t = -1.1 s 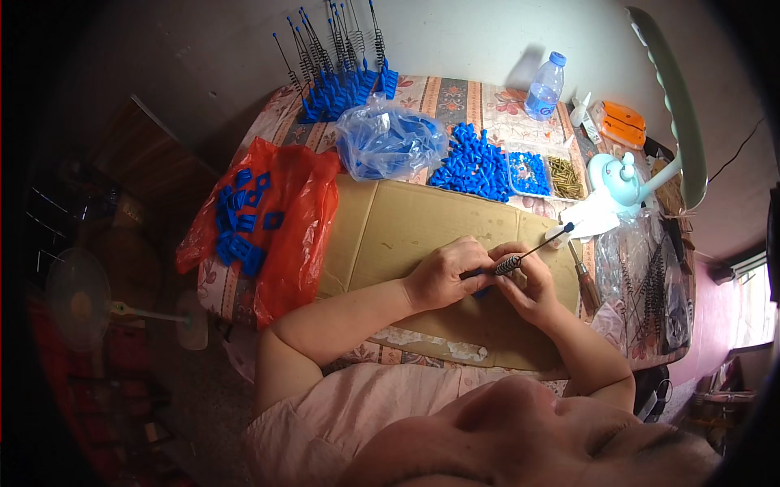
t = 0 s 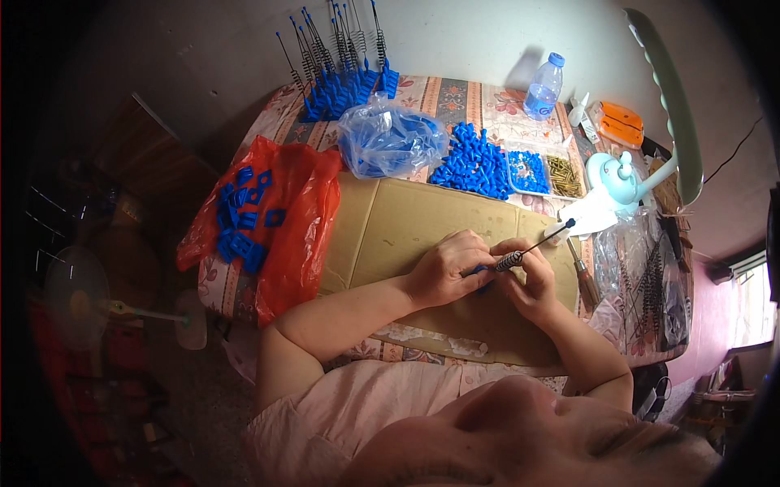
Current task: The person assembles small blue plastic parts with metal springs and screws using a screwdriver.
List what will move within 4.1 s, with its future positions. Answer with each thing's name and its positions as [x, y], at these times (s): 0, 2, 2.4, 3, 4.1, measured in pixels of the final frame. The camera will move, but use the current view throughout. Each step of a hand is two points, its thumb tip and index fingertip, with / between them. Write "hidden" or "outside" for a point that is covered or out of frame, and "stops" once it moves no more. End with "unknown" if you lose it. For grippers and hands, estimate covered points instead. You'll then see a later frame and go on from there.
black coiled spring antenna with blue plastic base: [509, 261] [507, 261] [507, 260] [509, 260] [470, 204]
left hand: [492, 275]/[495, 265] [491, 276]/[492, 266] [491, 275]/[493, 266] [492, 276]/[494, 266] [474, 229]/[483, 229]
right hand: [499, 272]/[501, 263] [499, 276]/[498, 263] [498, 275]/[500, 263] [499, 275]/[500, 263] [502, 252]/[495, 245]

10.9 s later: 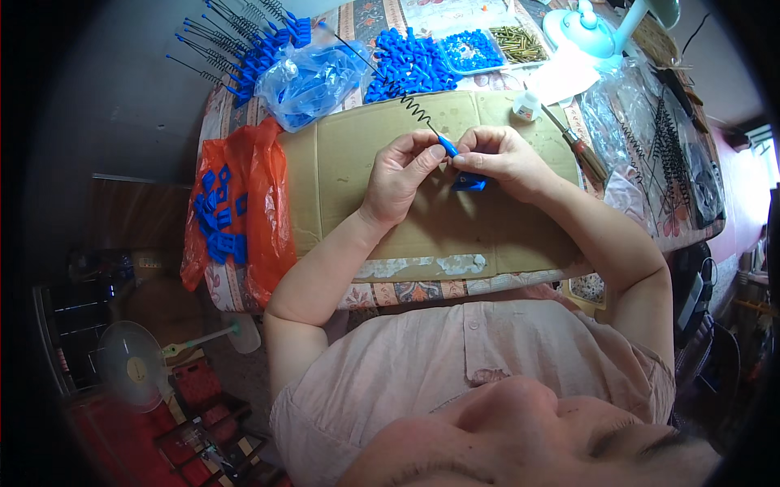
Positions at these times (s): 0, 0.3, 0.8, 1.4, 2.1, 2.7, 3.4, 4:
black coiled spring antenna with blue plastic base: [419, 113] [417, 114] [415, 118] [412, 120] [404, 128] [400, 124] [402, 124] [410, 118]

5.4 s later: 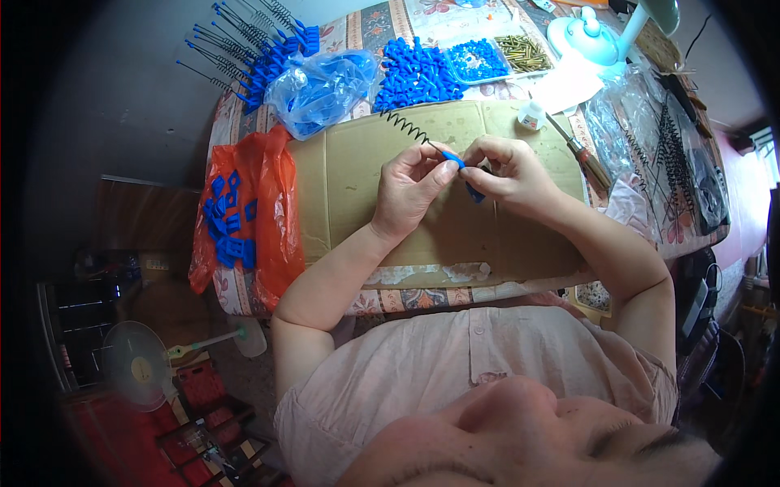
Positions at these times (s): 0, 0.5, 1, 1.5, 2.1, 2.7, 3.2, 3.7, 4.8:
left hand: [450, 167]/[452, 156] [449, 170]/[455, 157] [448, 170]/[453, 156] [452, 172]/[455, 156] [446, 167]/[456, 162] [436, 164]/[447, 157] [430, 159]/[443, 154] [427, 158]/[438, 151] [445, 170]/[454, 166]
right hand: [462, 174]/[463, 174] [465, 172]/[459, 173] [461, 176]/[463, 175] [466, 179]/[469, 174] [465, 173]/[456, 178] [465, 174]/[453, 184] stops

